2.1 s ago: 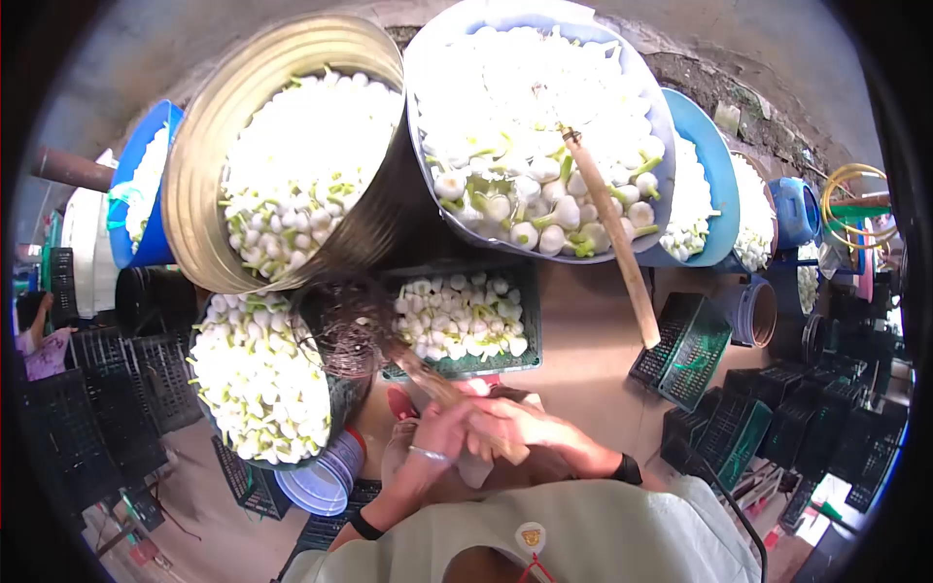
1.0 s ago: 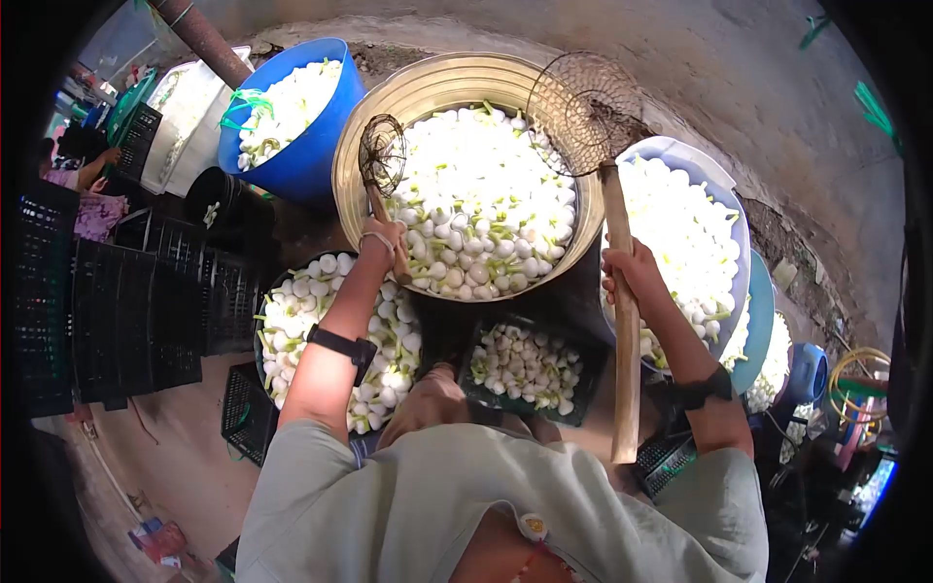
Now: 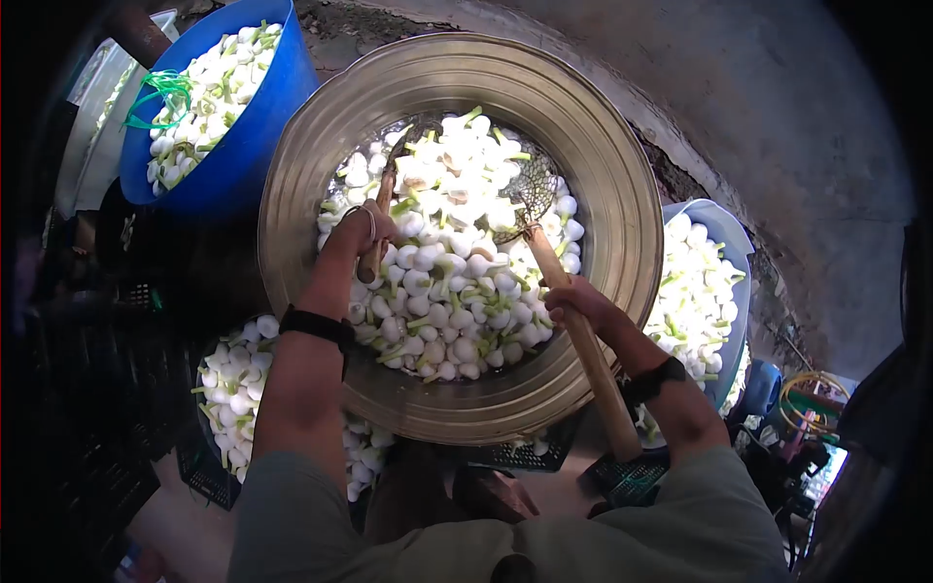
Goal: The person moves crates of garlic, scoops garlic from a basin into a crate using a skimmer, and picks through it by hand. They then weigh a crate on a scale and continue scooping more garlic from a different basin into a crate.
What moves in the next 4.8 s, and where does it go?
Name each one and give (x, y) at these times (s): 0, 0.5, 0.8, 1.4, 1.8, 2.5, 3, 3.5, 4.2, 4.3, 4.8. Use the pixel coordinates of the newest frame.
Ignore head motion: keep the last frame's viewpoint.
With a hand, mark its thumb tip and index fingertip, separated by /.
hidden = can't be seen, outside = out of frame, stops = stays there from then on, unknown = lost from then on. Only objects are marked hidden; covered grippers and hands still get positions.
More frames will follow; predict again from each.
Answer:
small wire skimmer with short wooden handle: (388, 182) (409, 205) (400, 222) (475, 321) (594, 559) (488, 565) (623, 509) (638, 386) (644, 374) (638, 377) (644, 385)
large wire skimmer with long wooden handle: (545, 255) (527, 287) (570, 324) (606, 412) (664, 500) (623, 490) (702, 470) (691, 436) (701, 402) (698, 404) (701, 420)
left hand: (395, 231)/(389, 230) (419, 252)/(405, 237) (410, 305)/(394, 275) (480, 407)/(457, 386) (582, 578)/(571, 562) outside/(480, 579) (592, 561)/(588, 530) (629, 425)/(622, 390) (648, 411)/(629, 388) (644, 410)/(625, 388) (651, 420)/(631, 390)
right hand: (548, 298)/(542, 289) (532, 318)/(525, 312) (586, 388)/(573, 366) (626, 490)/(612, 467) (663, 568)/(659, 542) (622, 538)/(634, 515) (679, 517)/(694, 498) (686, 475)/(697, 461) (707, 431)/(707, 431) (702, 435)/(702, 431) (706, 448)/(702, 441)

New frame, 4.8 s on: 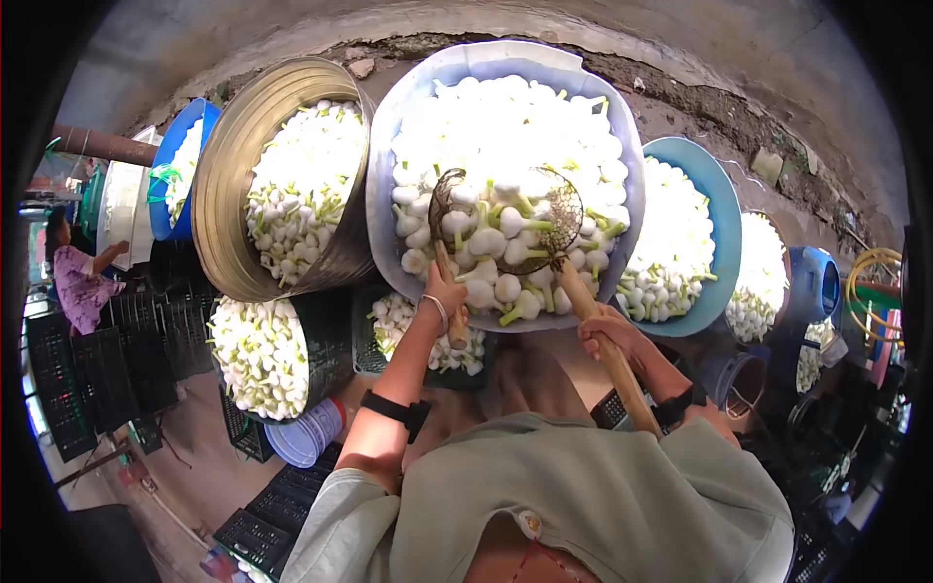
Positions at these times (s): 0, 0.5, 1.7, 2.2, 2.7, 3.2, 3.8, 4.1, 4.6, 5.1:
small wire skimmer with short wooden handle: (439, 245) (460, 220) (319, 354) (439, 227) (451, 246) (438, 247) (447, 227) (454, 225) (455, 227) (368, 351)
large wire skimmer with long wooden handle: (574, 286) (583, 291) (532, 389) (581, 256) (574, 269) (588, 287) (564, 276) (565, 274) (598, 312) (522, 434)
left hand: (466, 285)/(435, 256) (486, 279)/(447, 235) (350, 421)/(316, 383) (460, 271)/(435, 241) (480, 278)/(459, 261) (469, 287)/(436, 258) (480, 278)/(447, 251) (485, 275)/(451, 247) (480, 302)/(453, 256) (404, 434)/(375, 376)
right hand: (577, 324)/(576, 315) (593, 342)/(582, 324) (510, 468)/(530, 439) (585, 310)/(596, 289) (577, 310)/(581, 302) (588, 323)/(580, 310) (565, 311)/(560, 301) (568, 307)/(561, 297) (607, 360)/(594, 344) (523, 496)/(517, 468)

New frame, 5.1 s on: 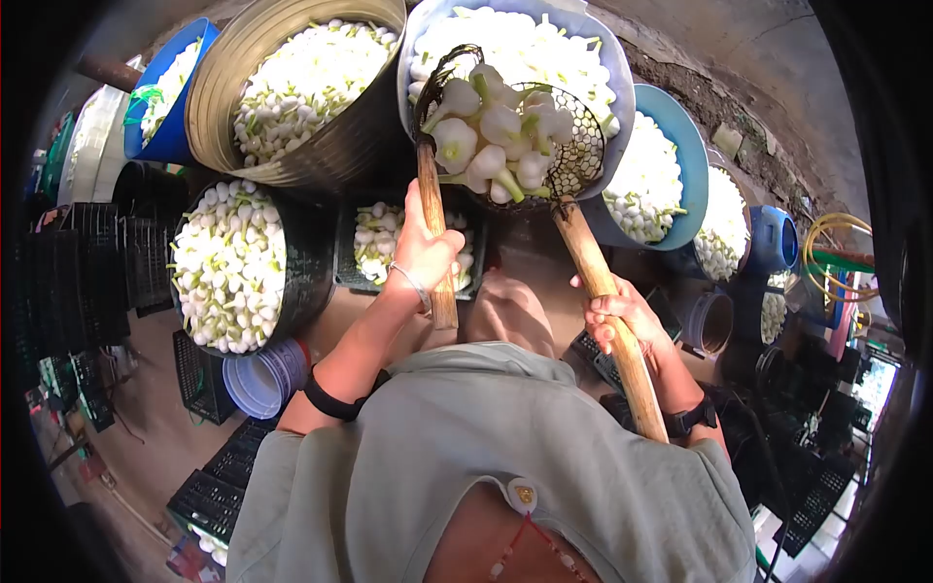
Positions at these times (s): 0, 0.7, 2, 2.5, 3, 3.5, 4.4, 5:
small wire skimmer with short wooden handle: (424, 146) (351, 267) (249, 327) stops
large wire skimmer with long wooden handle: (580, 240) (482, 271) (587, 156) stops
left hand: (455, 241)/(422, 180) (376, 306)/(353, 283) (308, 312)/(293, 288) (391, 257)/(381, 232) (377, 267)/(380, 252) (386, 236)/(392, 213) (395, 218)/(397, 200) (391, 218)/(384, 214)
right hand: (596, 306)/(579, 283) (499, 318)/(503, 293) (364, 284)/(360, 262) (453, 240)/(455, 223) (436, 251)/(433, 234) (406, 243)/(403, 234) (422, 229)/(425, 212) (407, 227)/(404, 220)

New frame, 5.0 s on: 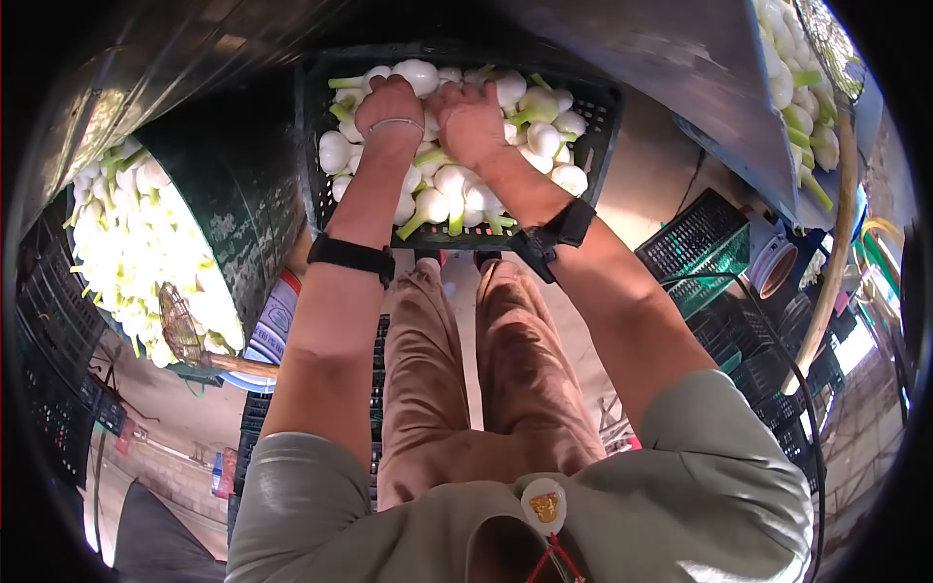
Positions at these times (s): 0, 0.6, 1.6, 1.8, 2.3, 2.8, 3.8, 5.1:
left hand: (414, 100)/(394, 91) (408, 144)/(411, 125) (399, 222)/(394, 191) (384, 194)/(367, 160) (488, 244)/(483, 212) (409, 141)/(403, 105) (357, 182)/(346, 171) (410, 131)/(423, 110)
right hand: (452, 118)/(443, 102) (460, 112)/(461, 90) (560, 193)/(569, 172) (566, 229)/(567, 223) (564, 194)/(563, 179) (494, 217)/(503, 177) (420, 237)/(416, 222) (479, 183)/(475, 146)

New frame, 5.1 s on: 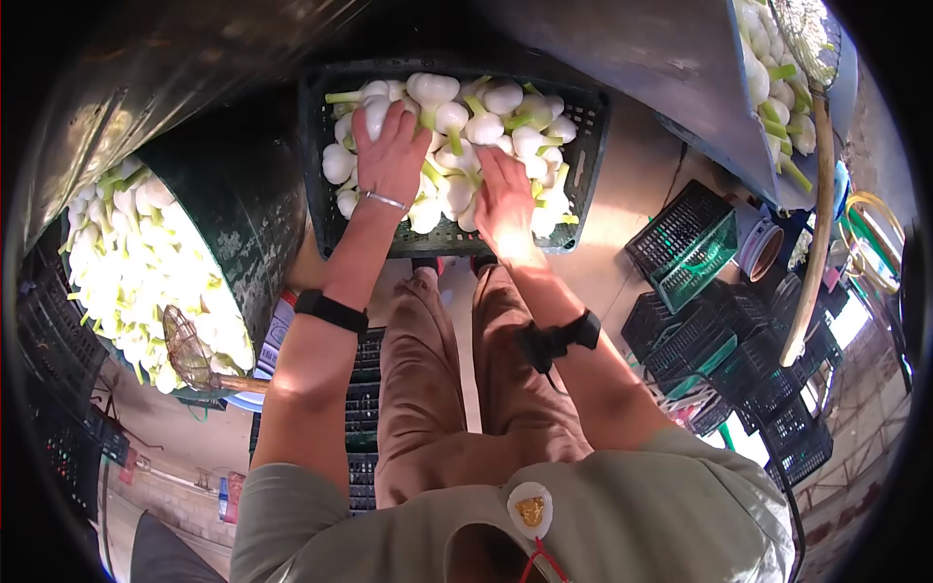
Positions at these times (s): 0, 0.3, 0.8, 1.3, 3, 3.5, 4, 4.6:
dark plastic crate of garlic: (452, 157) (452, 157) (449, 148) (465, 310) (466, 375) stops
left hand: (414, 143)/(426, 123) (369, 129)/(373, 98) (324, 160)/(312, 157) (389, 411)/(389, 411) (484, 428)/(479, 426) (471, 431)/(471, 428) (518, 436)/(518, 434) (688, 280)/(684, 253)
right hand: (483, 190)/(478, 155) (504, 185)/(502, 149) (581, 156)/(581, 158) (608, 194)/(620, 212) (568, 369)/(566, 351) (682, 395)/(687, 382) (699, 387)/(699, 378) (672, 401)/(669, 395)

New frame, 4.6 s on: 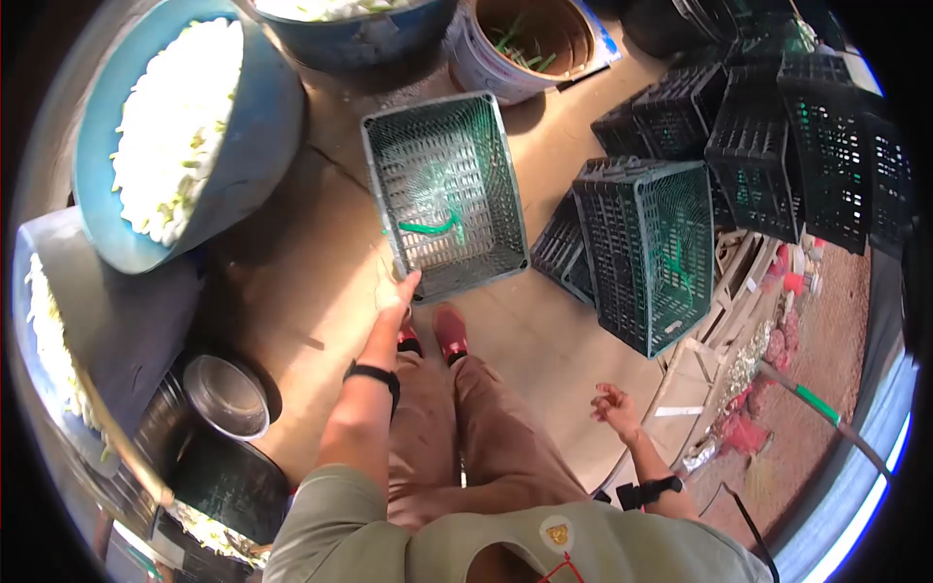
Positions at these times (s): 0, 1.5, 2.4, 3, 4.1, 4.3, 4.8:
empty green crate with green string: (445, 197) (322, 298) (338, 303) (326, 283) (404, 142) (399, 134) (410, 111)
white bucket with brown interior: (522, 44) (499, 161) (537, 396) (535, 375) stops
left hand: (415, 275)/(379, 261) (240, 339)/(234, 305) (254, 346)/(250, 311) (250, 323)/(247, 291) (314, 250)/(288, 196) (309, 249)/(281, 193) (311, 198)/(295, 172)
right hand: (597, 402)/(597, 389) (542, 234)/(541, 226) (526, 415)/(521, 406) (679, 136)/(673, 119) outside outside outside

